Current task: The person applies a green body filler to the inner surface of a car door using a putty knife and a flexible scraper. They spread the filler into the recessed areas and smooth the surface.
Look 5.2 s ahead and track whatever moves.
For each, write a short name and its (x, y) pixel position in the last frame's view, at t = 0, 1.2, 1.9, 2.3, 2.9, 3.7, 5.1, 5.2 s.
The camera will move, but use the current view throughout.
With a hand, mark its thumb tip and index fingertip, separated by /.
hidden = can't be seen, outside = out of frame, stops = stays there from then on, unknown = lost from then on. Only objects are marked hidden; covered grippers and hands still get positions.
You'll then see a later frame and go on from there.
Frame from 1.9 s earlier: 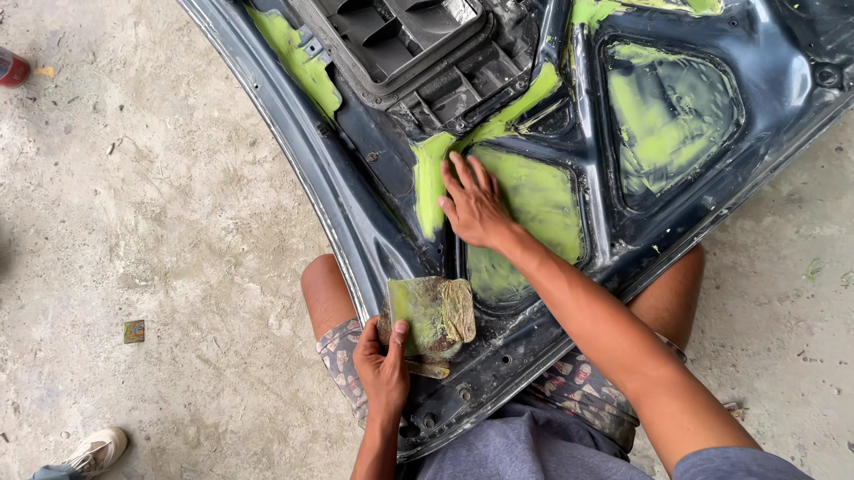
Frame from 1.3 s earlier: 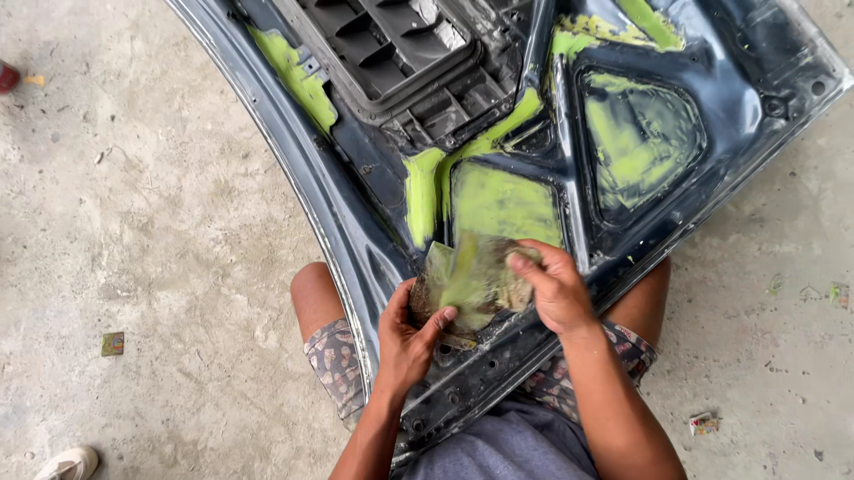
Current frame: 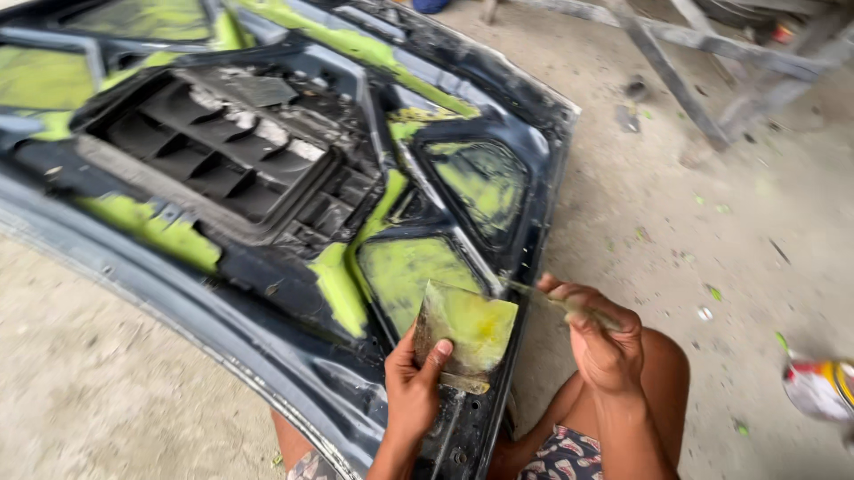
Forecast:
putty scraper with yellow-stained blade: (467, 333) (528, 373) (511, 363) (520, 349) (594, 420) (571, 362) (556, 360) (553, 360)
putty scraper with crusted grip: (560, 303) (613, 298) (629, 315) (630, 331) (617, 346) (617, 338) (576, 342) (580, 343)
left hand: (454, 341)/(443, 308) (508, 380)/(497, 349) (496, 356)/(494, 347) (498, 365)/(493, 355) (581, 382)/(577, 384) (552, 354)/(536, 337) (531, 350)/(517, 333) (532, 348)/(517, 331)
right hand: (567, 320)/(564, 303) (632, 309)/(629, 272) (643, 323)/(641, 289) (636, 329)/(637, 315) (627, 348)/(631, 324) (610, 353)/(608, 344) (577, 360)/(585, 357) (570, 352)/(580, 354)

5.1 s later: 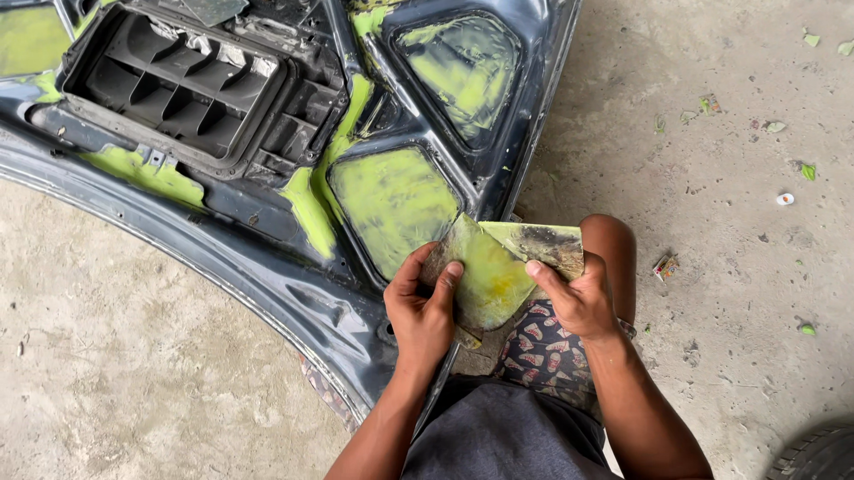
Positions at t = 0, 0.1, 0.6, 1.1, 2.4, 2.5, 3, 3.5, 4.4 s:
putty scraper with yellow-stained blade: (486, 277) (481, 278) (479, 279) (484, 282) (486, 295) (499, 317) (501, 319) (456, 265) (480, 316)
putty scraper with crusted grip: (540, 253) (539, 255) (536, 260) (538, 257) (541, 276) (544, 265) (544, 265) (532, 277) (506, 306)
left hand: (456, 268)/(444, 250) (456, 266)/(444, 248) (452, 264)/(441, 246) (458, 269)/(448, 252) (480, 290)/(479, 273) (487, 295)/(486, 278) (474, 285)/(485, 275) (413, 268)/(430, 277) (447, 284)/(458, 323)
right hand: (539, 272)/(550, 269) (525, 266)/(538, 267) (509, 265)/(522, 269) (522, 281)/(531, 304) (540, 275)/(542, 250) (545, 261)/(548, 236) (559, 251)/(565, 256) (533, 263)/(546, 238) (496, 286)/(497, 274)

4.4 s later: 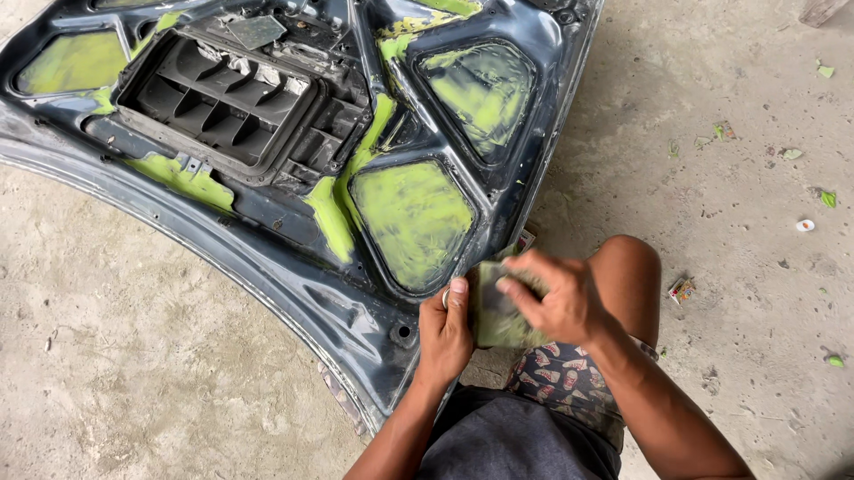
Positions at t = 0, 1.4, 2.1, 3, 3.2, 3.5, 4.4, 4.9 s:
putty scraper with yellow-stained blade: (488, 313) (484, 264) (502, 291) (488, 290) (467, 273) (483, 279) (513, 345) (469, 315)
putty scraper with crusted grip: (514, 301) (546, 234) (575, 257) (585, 285) (597, 279) (540, 275) (541, 259) (519, 290)
left hand: (457, 281)/(467, 320) (451, 265)/(461, 272) (479, 272)/(475, 245) (456, 278)/(447, 256) (420, 263)/(421, 247) (459, 264)/(456, 234) (509, 313)/(501, 260) (459, 273)/(463, 271)
right hand: (505, 282)/(506, 270) (578, 246)/(584, 231) (605, 243)/(602, 219) (576, 288)/(574, 271) (611, 269)/(618, 246) (551, 263)/(547, 237) (554, 238)/(548, 213) (543, 279)/(536, 255)

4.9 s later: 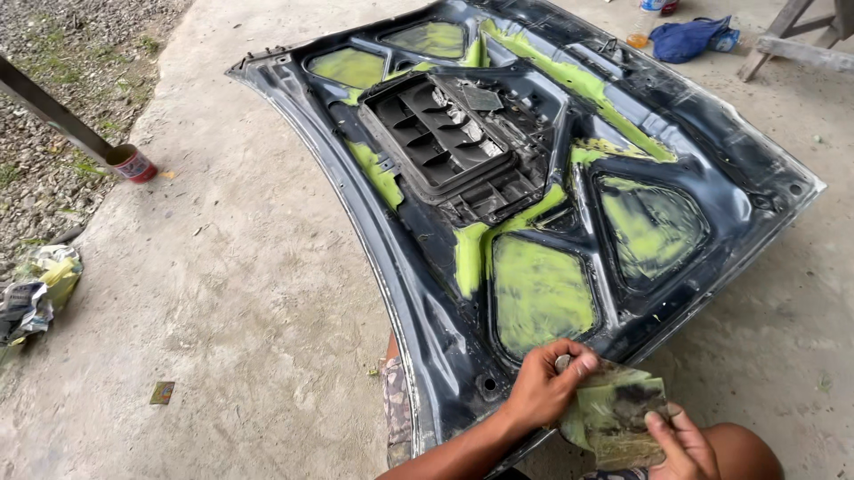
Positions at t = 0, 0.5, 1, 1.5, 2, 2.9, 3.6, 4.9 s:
putty scraper with yellow-stained blade: (584, 407) (565, 414) (563, 408) (592, 433) (611, 392) (612, 409) (584, 396) hidden
putty scraper with crusted grip: (623, 417) (617, 430) (609, 416) (628, 410) (671, 401) (635, 453) (635, 416) hidden
left hand: (596, 363)/(596, 365) (582, 361)/(564, 382) (582, 390)/(580, 380) (600, 400)/(603, 387) (589, 372)/(577, 334) (609, 394)/(622, 379) (580, 361)/(595, 365) (575, 426)/(576, 413)
right hand: (657, 420)/(657, 394) (643, 422)/(644, 404) (640, 419)/(635, 397) (637, 412)/(652, 379) (676, 412)/(670, 409) (608, 431)/(623, 440) (656, 409)/(656, 409) unknown

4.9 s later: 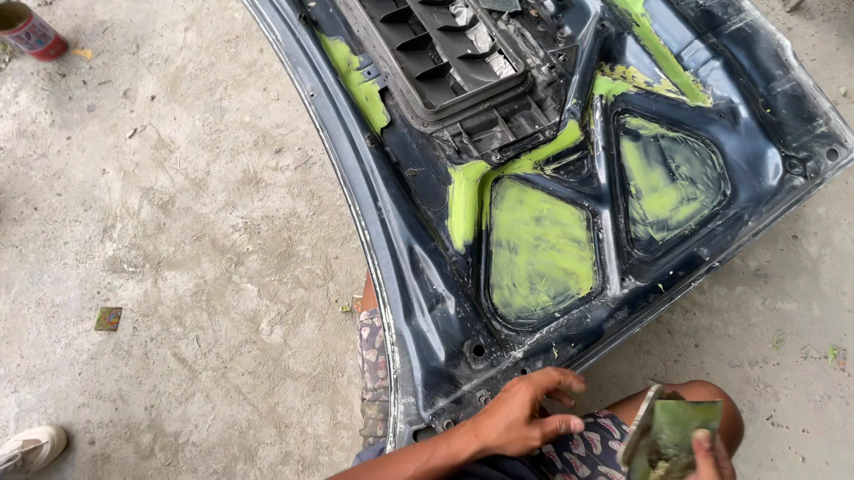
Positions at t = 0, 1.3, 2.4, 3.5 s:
putty scraper with yellow-stained blade: hidden (442, 280) (437, 280) (466, 285)
putty scraper with crusted grip: hidden (385, 93) (373, 79) (570, 328)
left hand: (578, 420)/(577, 401) (414, 270)/(418, 289) (413, 269)/(411, 291) (432, 269)/(435, 277)

